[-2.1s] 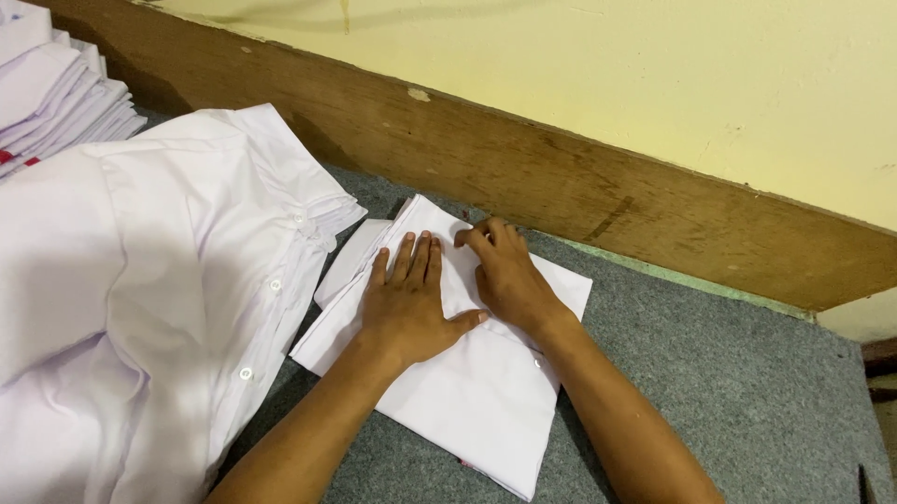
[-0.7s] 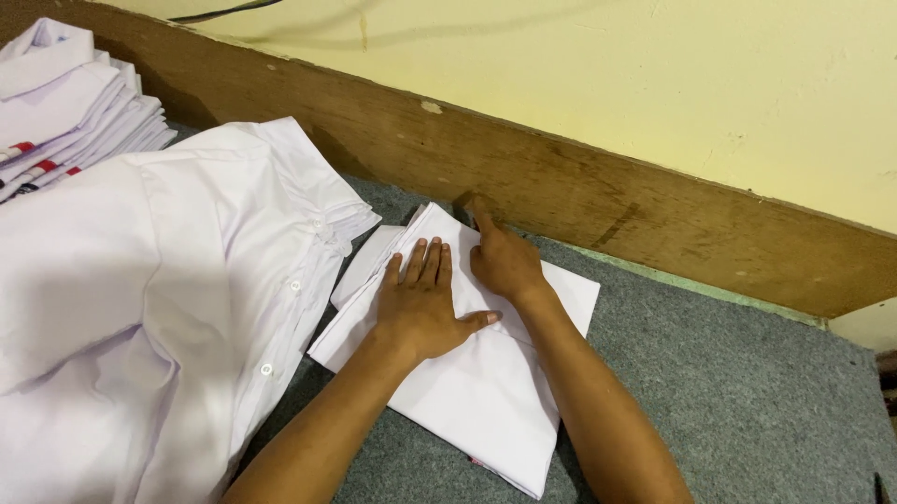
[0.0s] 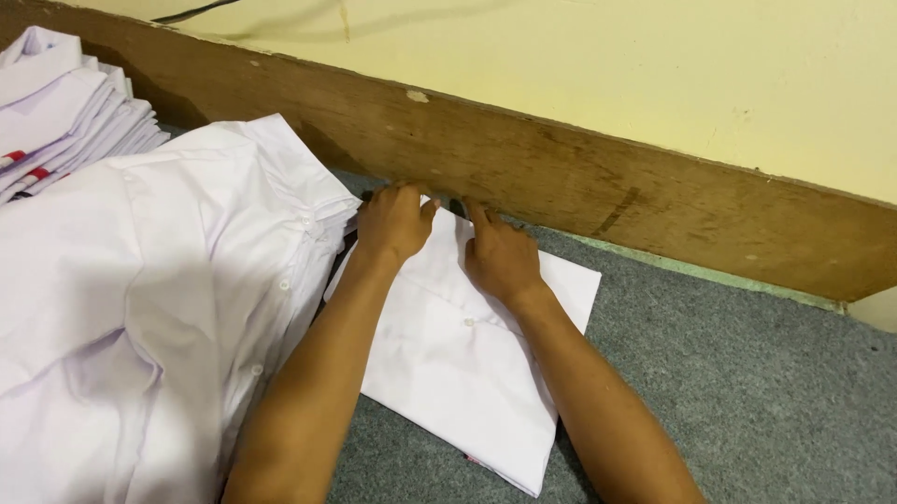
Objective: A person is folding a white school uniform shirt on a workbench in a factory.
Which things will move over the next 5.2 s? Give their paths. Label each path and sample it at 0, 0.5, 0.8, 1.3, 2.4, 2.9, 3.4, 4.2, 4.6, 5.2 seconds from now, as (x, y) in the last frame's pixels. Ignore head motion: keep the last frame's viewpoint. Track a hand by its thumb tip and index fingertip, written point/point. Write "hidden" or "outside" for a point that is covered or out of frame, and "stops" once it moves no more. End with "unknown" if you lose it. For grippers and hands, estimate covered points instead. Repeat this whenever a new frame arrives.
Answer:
folded white uniform shirt: (460, 343) (459, 339) (457, 339) (457, 348) (459, 346) (459, 346) (459, 346) (451, 325) stops
left hand: (433, 205)/(427, 194) (423, 184)/(419, 184) (393, 245)/(385, 205) (341, 316)/(328, 325) (368, 318)/(357, 279) (376, 320)/(356, 281) (399, 332)/(377, 275) (534, 484)/(538, 478) outside/(532, 501) outside/(555, 455)
right hand: (476, 241)/(470, 200) (479, 239)/(472, 212) (475, 240)/(465, 215) (403, 225)/(399, 226) (377, 275)/(375, 244) (367, 276)/(371, 249) (404, 250)/(404, 209) (567, 266)/(579, 271) (574, 259)/(581, 265) (538, 284)/(548, 267)

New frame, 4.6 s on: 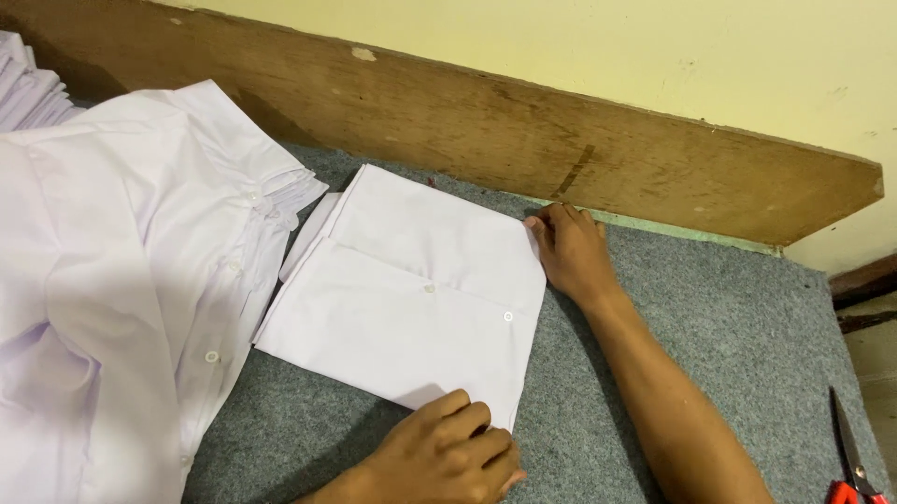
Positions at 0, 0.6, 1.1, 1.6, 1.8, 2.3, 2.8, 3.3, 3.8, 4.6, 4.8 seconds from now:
folded white uniform shirt: (413, 294) (411, 299) (421, 296) (400, 296) (384, 328) (515, 327) (506, 396) (484, 405) stops
left hand: (526, 459)/(500, 452) (500, 474)/(521, 408) (366, 314)/(383, 272) (221, 257)/(254, 218) (124, 260)/(230, 209) (302, 411)/(342, 322) (406, 230)/(372, 260) (310, 350)/(301, 324) (308, 439)/(304, 439) (324, 431)/(307, 453) (324, 429)/(302, 451)
right hand: (531, 220)/(539, 226) (497, 246)/(507, 230) (506, 453)/(454, 409) (482, 428)/(458, 398) (515, 409)/(487, 389) (748, 273)/(734, 239) (737, 326)/(730, 307) (585, 291)/(579, 294) (467, 267)/(482, 279) (453, 250)/(494, 266) (452, 256)/(460, 266)

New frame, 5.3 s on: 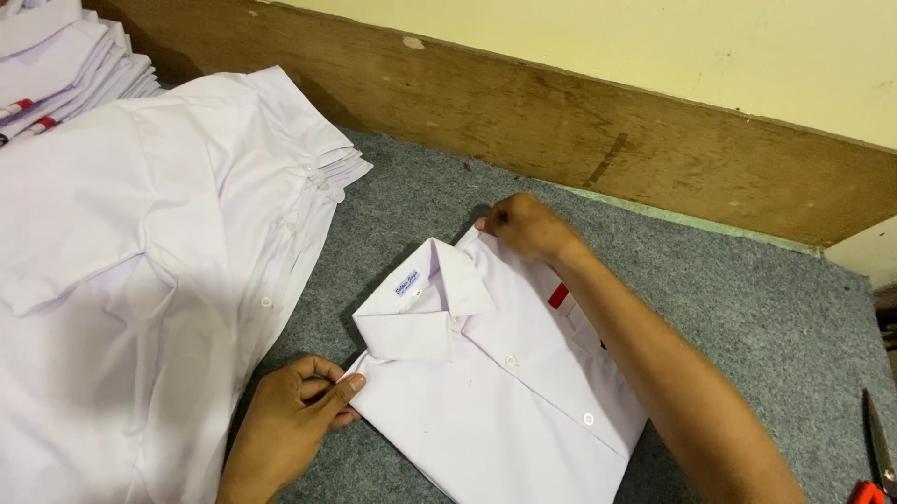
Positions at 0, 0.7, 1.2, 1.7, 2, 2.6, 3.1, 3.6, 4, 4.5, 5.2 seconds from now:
folded white uniform shirt: (505, 372) (505, 374) (504, 373) (502, 373) (501, 371) (558, 361) (580, 353) (576, 312) stops
left hand: (361, 379)/(346, 394) (358, 380)/(347, 394) (356, 377)/(349, 391) (346, 388)/(334, 381) (360, 468)/(328, 410) (429, 374)/(400, 327) (482, 266)/(461, 226) (490, 235)/(472, 212) (495, 191)/(484, 194) (496, 188)/(490, 193) (497, 185)/(491, 193)
right hand: (478, 224)/(501, 239) (501, 219)/(544, 255) (512, 243)/(543, 268) (550, 240)/(574, 280) (522, 266)/(554, 289) (613, 252)/(620, 283) (659, 300)/(650, 300) (672, 266)/(672, 269) (681, 226)/(679, 235) (670, 233)/(667, 245) (678, 223)/(670, 251)

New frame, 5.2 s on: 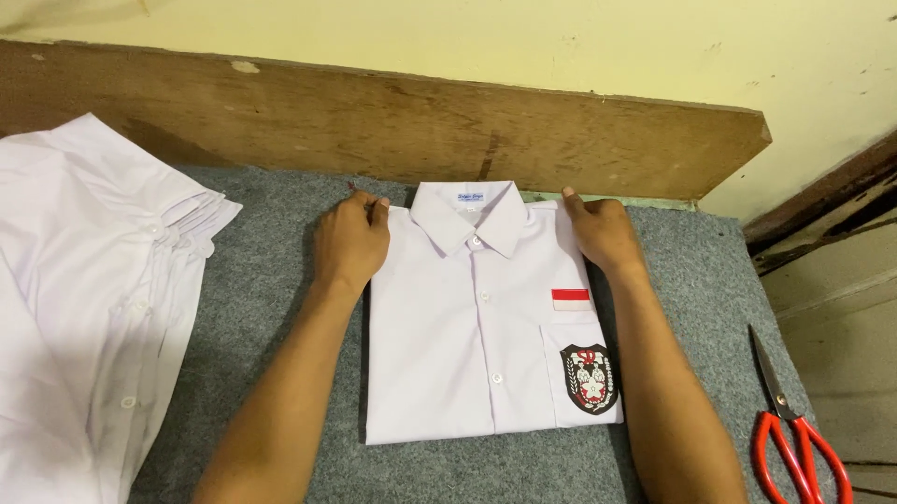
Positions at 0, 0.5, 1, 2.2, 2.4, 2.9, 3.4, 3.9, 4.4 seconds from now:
folded white uniform shirt: (488, 319) (489, 316) (485, 322) (485, 384) (487, 374) (481, 370) stops
left hand: (382, 204)/(381, 211) (377, 203)/(376, 212) (380, 235)/(366, 258) (418, 352)/(417, 309) (410, 254)/(423, 227) (402, 276)/(401, 226) (405, 275)/(404, 209) (434, 283)/(455, 254) (447, 245)/(433, 248)
right hand: (570, 203)/(570, 231) (568, 202)/(573, 226) (553, 235)/(590, 273) (536, 292)/(534, 262) (488, 264)/(478, 253) (438, 269)/(445, 240) (449, 298)/(443, 257) (492, 282)/(477, 258) (499, 263)/(502, 267)

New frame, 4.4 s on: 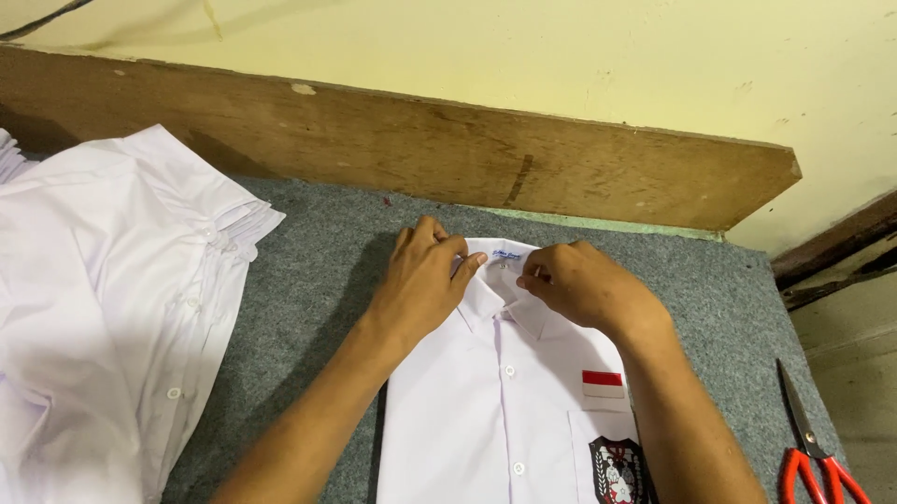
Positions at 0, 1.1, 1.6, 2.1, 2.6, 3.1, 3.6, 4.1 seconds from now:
folded white uniform shirt: (510, 384) (509, 385) (509, 385) (509, 384) (508, 381) (507, 391) (517, 380) (690, 330)
left hand: (478, 263)/(464, 265) (474, 292)/(475, 265) (477, 269)/(480, 244) (414, 268)/(418, 265) (405, 261)/(401, 267) (404, 401)/(385, 363) (444, 322)/(439, 318) (618, 279)/(603, 262)
right hand: (528, 284)/(530, 288) (548, 286)/(540, 283) (534, 281)/(535, 280) (572, 276)/(565, 274) (594, 266)/(597, 284) (607, 345)/(623, 379) (609, 350)/(591, 361) (784, 299)/(769, 305)

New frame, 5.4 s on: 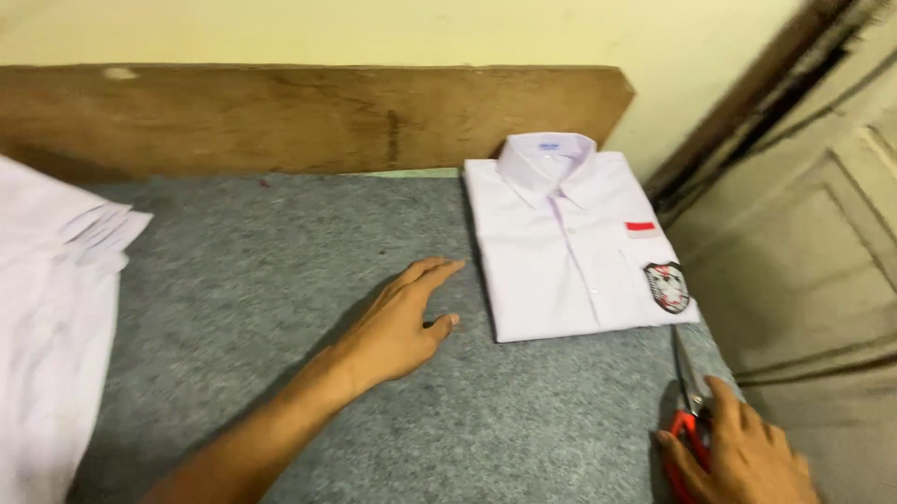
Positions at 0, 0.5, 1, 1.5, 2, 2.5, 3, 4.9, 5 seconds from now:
unfolded white uniform shirt: (49, 322) (49, 322) outside outside outside outside outside (440, 431) (433, 438)
red-handled scissors: (695, 409) hidden hidden hidden hidden hidden hidden (707, 459) (707, 459)
left hand: (450, 316)/(454, 261) outside outside outside outside outside outside unknown
right hand: (657, 435)/(713, 374) (348, 313)/(347, 286) (60, 205)/(83, 196) (59, 205)/(70, 188) (10, 195)/(23, 156) outside outside/(22, 187) (428, 231)/(437, 244) (417, 221)/(420, 237)

